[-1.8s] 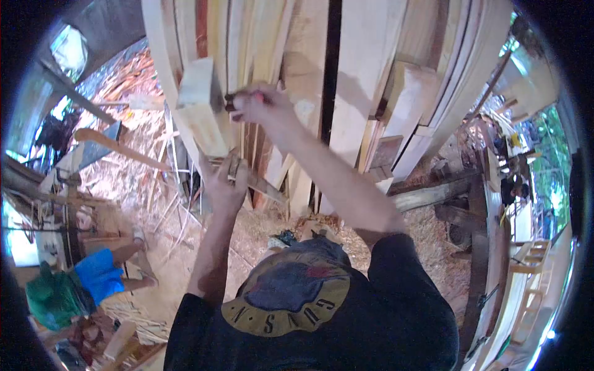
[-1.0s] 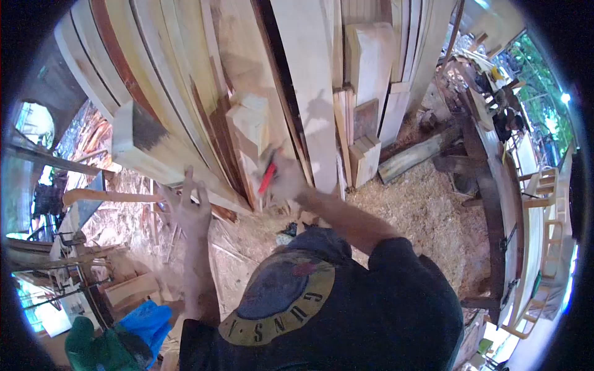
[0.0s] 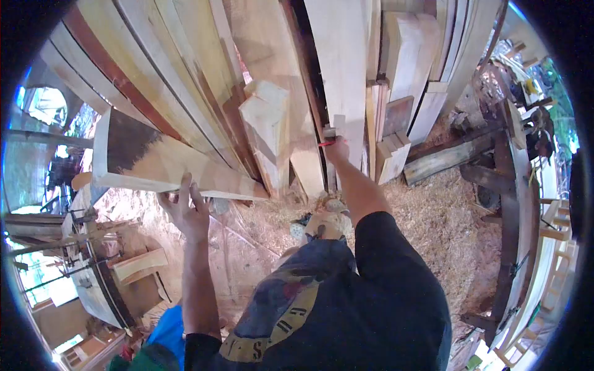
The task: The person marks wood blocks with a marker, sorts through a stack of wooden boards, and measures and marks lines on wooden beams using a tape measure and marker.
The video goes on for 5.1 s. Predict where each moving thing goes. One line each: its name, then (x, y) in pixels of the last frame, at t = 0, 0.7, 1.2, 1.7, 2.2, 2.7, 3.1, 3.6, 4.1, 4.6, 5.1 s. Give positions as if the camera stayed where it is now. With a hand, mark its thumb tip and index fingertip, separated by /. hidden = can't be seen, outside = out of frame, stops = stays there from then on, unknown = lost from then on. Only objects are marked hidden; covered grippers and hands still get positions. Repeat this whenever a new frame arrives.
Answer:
red marker: (328, 144) (311, 133) (268, 117) (268, 115) (260, 105) (264, 137) (242, 174) (243, 163) (247, 152) (248, 154) (261, 173)
wooden beam with dark-stained end: (172, 165) (162, 163) (150, 176) (149, 176) (160, 165) (155, 168) (148, 206) (135, 261) (133, 264) (133, 268) (136, 251)
orange-streaked wooden beam: (269, 134) (269, 134) (267, 140) (266, 142) (265, 143) (269, 155) (257, 170) (259, 167) (261, 166) (260, 168) (269, 175)
thin wooden stick: (330, 167) (306, 180) stops
left hand: (193, 186)/(187, 173) (195, 186)/(193, 174) (193, 200)/(187, 184) (190, 199)/(185, 185) (199, 184)/(196, 172) (197, 187)/(193, 174) (185, 209)/(179, 212) (130, 259)/(120, 260) (129, 262)/(120, 260) (135, 262)/(123, 266) (154, 249)/(134, 248)
right hand: (325, 141)/(336, 140) (296, 135)/(315, 112) (270, 136)/(266, 95) (263, 131)/(267, 88) (249, 128)/(269, 91) (255, 158)/(271, 119) (236, 192)/(246, 156) (238, 178)/(245, 142) (241, 169)/(250, 133) (241, 171)/(251, 134) (255, 187)/(261, 152)

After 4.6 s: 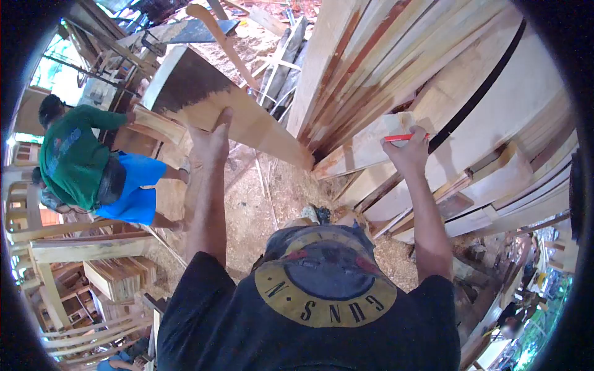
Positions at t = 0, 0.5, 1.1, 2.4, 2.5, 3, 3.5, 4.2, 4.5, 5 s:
red marker: (401, 137) (400, 157) (381, 205) (396, 200) (397, 197) (395, 194) (397, 195) (396, 191) (403, 189) (386, 178)
wooden beam with dark-stained end: (227, 111) (271, 103) (324, 81) (424, 89) (423, 84) (419, 91) (407, 103) (395, 108) stops
orange-streaked wooden beam: (362, 148) (366, 160) (355, 187) (385, 193) (385, 191) (384, 186) (385, 186) (383, 183) (388, 192) (373, 192)
left hand: (229, 110)/(206, 101) (281, 119)/(248, 98) (335, 105)/(308, 78) (445, 103)/(438, 74) (441, 101)/(433, 73) (449, 108)/(434, 73) (435, 108)/(423, 70) (370, 202)/(380, 159) (385, 213)/(382, 163) (381, 220)/(372, 178)
right hand: (386, 141)/(414, 129) (385, 161)/(413, 146) (366, 213)/(389, 185) (387, 210)/(414, 182) (388, 207)/(416, 180) (386, 203)/(412, 178) (389, 203)/(415, 177) (383, 199)/(409, 173) (398, 192)/(408, 177) (379, 182)/(383, 173)

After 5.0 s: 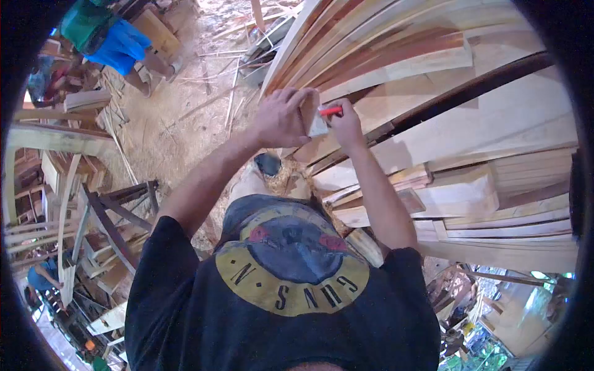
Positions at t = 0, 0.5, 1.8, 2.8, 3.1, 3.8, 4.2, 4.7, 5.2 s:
red marker: (330, 111) (335, 149) (283, 157) (329, 150) (298, 166) (212, 322) hidden hidden hidden
orange-streaked wooden beam: (311, 116) (278, 133) (260, 182) (293, 168) (272, 187) (255, 225) (271, 240) (216, 265) (207, 310)
left hand: (306, 137)/(307, 89) (265, 155)/(264, 112) (276, 186)/(276, 135) (272, 230)/(266, 219) (248, 251)/(253, 251) (240, 244)/(260, 224) (218, 270)/(225, 246) (205, 334)/(212, 312) (195, 357)/(199, 342)
right hand: (321, 112)/(329, 107) (325, 145)/(331, 144) (266, 168)/(290, 128) (315, 159)/(352, 128) (283, 177)/(303, 137) (227, 325)/(182, 263) (395, 251)/(432, 169) (361, 181)/(373, 143) (320, 232)/(331, 206)

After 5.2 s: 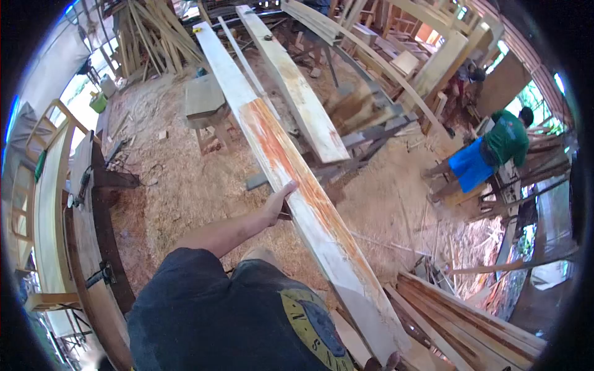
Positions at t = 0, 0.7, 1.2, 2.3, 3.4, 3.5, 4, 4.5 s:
orange-streaked wooden beam: (314, 215) (294, 161) (282, 169) (285, 165) (284, 182) stops
left hand: (295, 182)/(302, 195) (268, 132)/(254, 137) (246, 125)/(245, 128) (227, 71)/(223, 77) (257, 36)/(258, 29) (263, 37)/(264, 29) (272, 40)/(273, 36) (257, 25)/(267, 26)
right hand: (408, 340)/(419, 343) (356, 269)/(361, 258) (355, 274)/(350, 267) (360, 271)/(357, 278) (300, 228)/(298, 242) (265, 230)/(261, 242) (183, 235)/(179, 242) (240, 198)/(241, 199)

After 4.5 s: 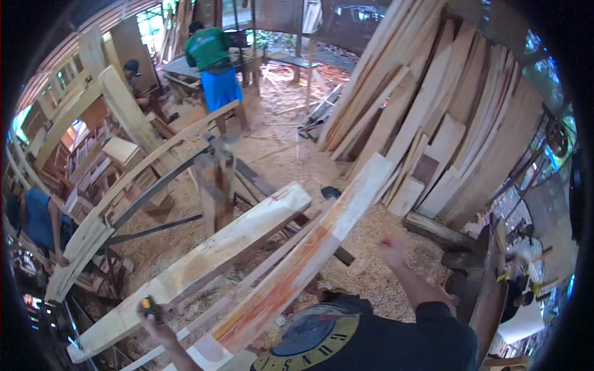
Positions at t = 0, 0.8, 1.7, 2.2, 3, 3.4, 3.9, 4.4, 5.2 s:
red marker: (386, 242) (345, 229) (391, 154) (402, 173) (392, 208) (394, 216) (396, 225) (390, 235) (378, 208)
black and yellow tape measure: (149, 309) (342, 251) (292, 285) (225, 346) (221, 358) (223, 355) (223, 354) (218, 356) (288, 309)
left hand: (148, 316)/(142, 300) (345, 253)/(338, 248) (276, 299)/(271, 302) (234, 340)/(227, 342) (226, 357)/(225, 356) (227, 356)/(227, 354) (227, 356)/(226, 355) (226, 354)/(224, 355) (296, 311)/(288, 311)
right hand: (381, 246)/(380, 247) (350, 244)/(349, 246) (389, 162)/(390, 165) (398, 183)/(401, 188) (391, 219)/(393, 222) (390, 229)/(394, 230) (392, 237)/(396, 237) (389, 243)/(394, 244) (366, 216)/(365, 220)

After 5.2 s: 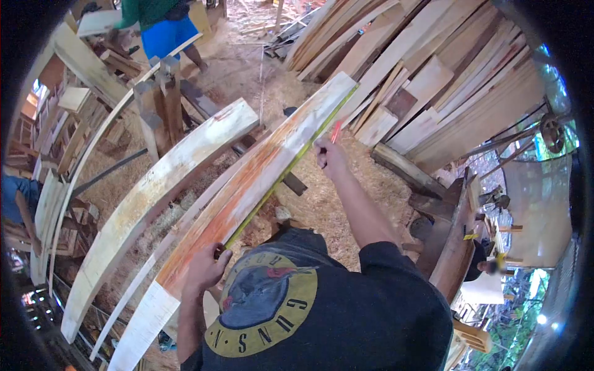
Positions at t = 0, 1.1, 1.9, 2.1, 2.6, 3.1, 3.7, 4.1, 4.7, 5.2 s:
red marker: (335, 133) (292, 157) (330, 162) (344, 160) (380, 110) (363, 83) (364, 69) (366, 70) (347, 64) (337, 68)
orange-streaked wooden beam: (260, 176) (260, 176) (260, 176) (260, 176) (265, 179) (276, 153) (285, 147) (278, 155) (268, 172) (267, 167)
black and yellow tape measure: (219, 250) (273, 193) (154, 300) (151, 297) (159, 297) (159, 297) hidden hidden hidden hidden
left hand: (229, 253)/(222, 251) (280, 194)/(258, 179) (153, 293)/(154, 299) (153, 290)/(153, 295) (151, 294)/(152, 291) (167, 285)/(166, 287) (147, 285)/(151, 295) (147, 282)/(142, 288) (140, 282)/(152, 296) (152, 273)/(150, 282)
right hand: (319, 140)/(318, 145) (287, 168)/(286, 174) (330, 170)/(328, 170) (343, 168)/(343, 168) (373, 119)/(370, 116) (356, 88)/(355, 89) (361, 76)/(364, 79) (357, 77)/(357, 77) (340, 72)/(347, 78) (335, 76)/(341, 79)

